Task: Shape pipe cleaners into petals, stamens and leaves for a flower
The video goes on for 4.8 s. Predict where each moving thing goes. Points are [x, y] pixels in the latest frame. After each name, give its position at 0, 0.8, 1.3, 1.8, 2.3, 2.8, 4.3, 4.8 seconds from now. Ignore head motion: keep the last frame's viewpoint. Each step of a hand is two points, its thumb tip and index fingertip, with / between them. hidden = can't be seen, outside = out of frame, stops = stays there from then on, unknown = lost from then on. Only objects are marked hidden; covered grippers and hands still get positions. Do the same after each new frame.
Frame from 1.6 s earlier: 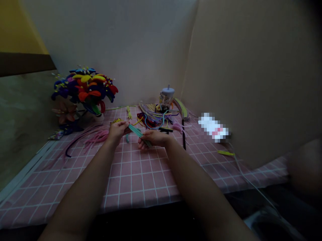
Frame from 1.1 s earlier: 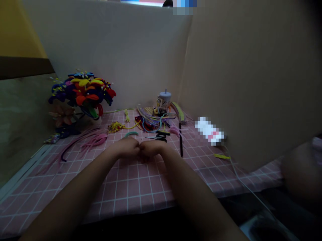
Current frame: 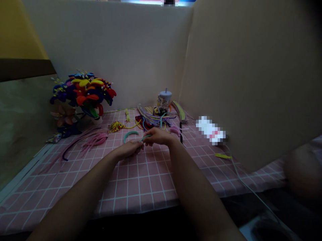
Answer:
mint green pipe cleaner leaf: [142, 141] [138, 139] [133, 144] [132, 147] [122, 135] [127, 130] [124, 158] [127, 151]
left hand: [144, 142]/[143, 149] [141, 139]/[139, 145] [139, 136]/[137, 142] [140, 138]/[138, 143] [121, 124]/[122, 127] [136, 135]/[137, 144] [138, 148]/[133, 149] [138, 138]/[134, 143]
right hand: [144, 142]/[144, 144] [139, 134]/[141, 136] [141, 131]/[144, 133] [140, 133]/[141, 135] [128, 147]/[129, 151] [130, 142]/[130, 145] [130, 140]/[137, 145] [135, 132]/[140, 138]

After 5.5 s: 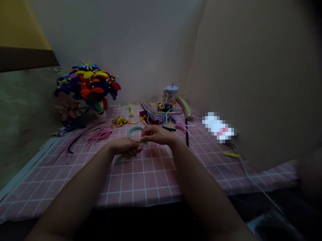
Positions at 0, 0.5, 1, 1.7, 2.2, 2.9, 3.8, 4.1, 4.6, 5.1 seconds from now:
mint green pipe cleaner leaf: [129, 151] [129, 140] [129, 140] [126, 146] [126, 147] [126, 147] [132, 144] [135, 142] [136, 143] [136, 135]
left hand: [144, 146]/[137, 149] [138, 130]/[134, 135] unknown
right hand: [142, 140]/[143, 141] [138, 128]/[140, 129] [139, 131]/[139, 133] [138, 132]/[138, 133] [138, 133]/[139, 133] [140, 133]/[139, 134] [141, 129]/[139, 128] [140, 127]/[142, 128] [140, 127]/[140, 129] [139, 128]/[143, 130]

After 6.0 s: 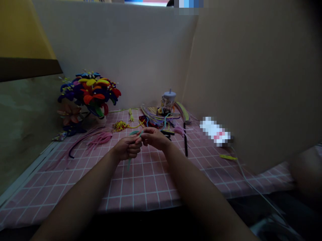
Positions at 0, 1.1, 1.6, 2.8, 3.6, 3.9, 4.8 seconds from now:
mint green pipe cleaner leaf: [134, 145] hidden hidden [139, 122] [145, 127] [148, 135] [141, 128]
left hand: [139, 137]/[135, 142] [143, 140]/[141, 147] [142, 142]/[143, 145] [142, 133]/[141, 137] [143, 140]/[144, 142] [144, 145]/[146, 146] [143, 138]/[144, 137]
right hand: [142, 135]/[139, 135] [142, 138]/[142, 144] [143, 137]/[147, 139] [141, 128]/[138, 136] [144, 130]/[141, 133] [150, 126]/[148, 129] [141, 134]/[137, 139]

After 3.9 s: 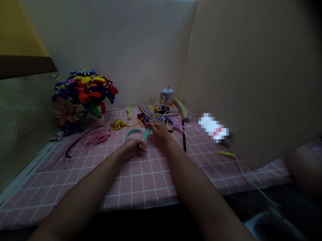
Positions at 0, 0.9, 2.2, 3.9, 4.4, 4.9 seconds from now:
mint green pipe cleaner leaf: [146, 133] [139, 126] [128, 126] [134, 137] stops
bunch of pink pipe cleaner petals: [99, 138] hidden hidden hidden [123, 133] hidden
left hand: [142, 143]/[144, 144] [141, 136]/[142, 135] [139, 135]/[141, 136] unknown
right hand: [148, 123]/[146, 127] [138, 132]/[135, 137] [138, 134]/[137, 136] [142, 130]/[145, 136] [192, 126]/[190, 125] [182, 132]/[185, 133]

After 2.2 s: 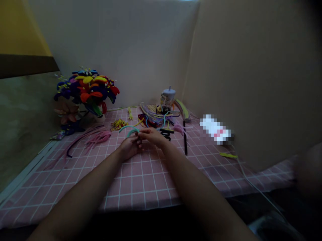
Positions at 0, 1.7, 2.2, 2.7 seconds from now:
mint green pipe cleaner leaf: [129, 127] [134, 137] stops
right hand: [138, 134]/[137, 136] [143, 130]/[146, 136] [193, 127]/[192, 126] [183, 133]/[186, 134]

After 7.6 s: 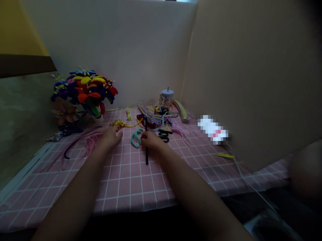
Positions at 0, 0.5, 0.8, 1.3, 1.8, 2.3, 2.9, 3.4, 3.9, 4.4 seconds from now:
mint green pipe cleaner leaf: [133, 138] [135, 136] [127, 135] [125, 136] [104, 157] [100, 158] [96, 159] stops
mint green pipe cleaner leaf: [137, 136] [139, 133] [130, 131] [126, 134] [105, 153] [102, 152] [99, 151] stops
dark flower stem stick: [146, 141] [144, 142] [142, 136] [145, 141] [144, 143] [142, 145] [145, 150] stops
right hand: [143, 140]/[141, 141] [139, 143]/[135, 143] [138, 139]/[135, 139] [141, 140]/[139, 141] [140, 142]/[137, 142] [139, 143]/[137, 143] [141, 145]/[139, 138] [152, 129]/[150, 129] [164, 118]/[165, 117] [163, 117]/[164, 112]

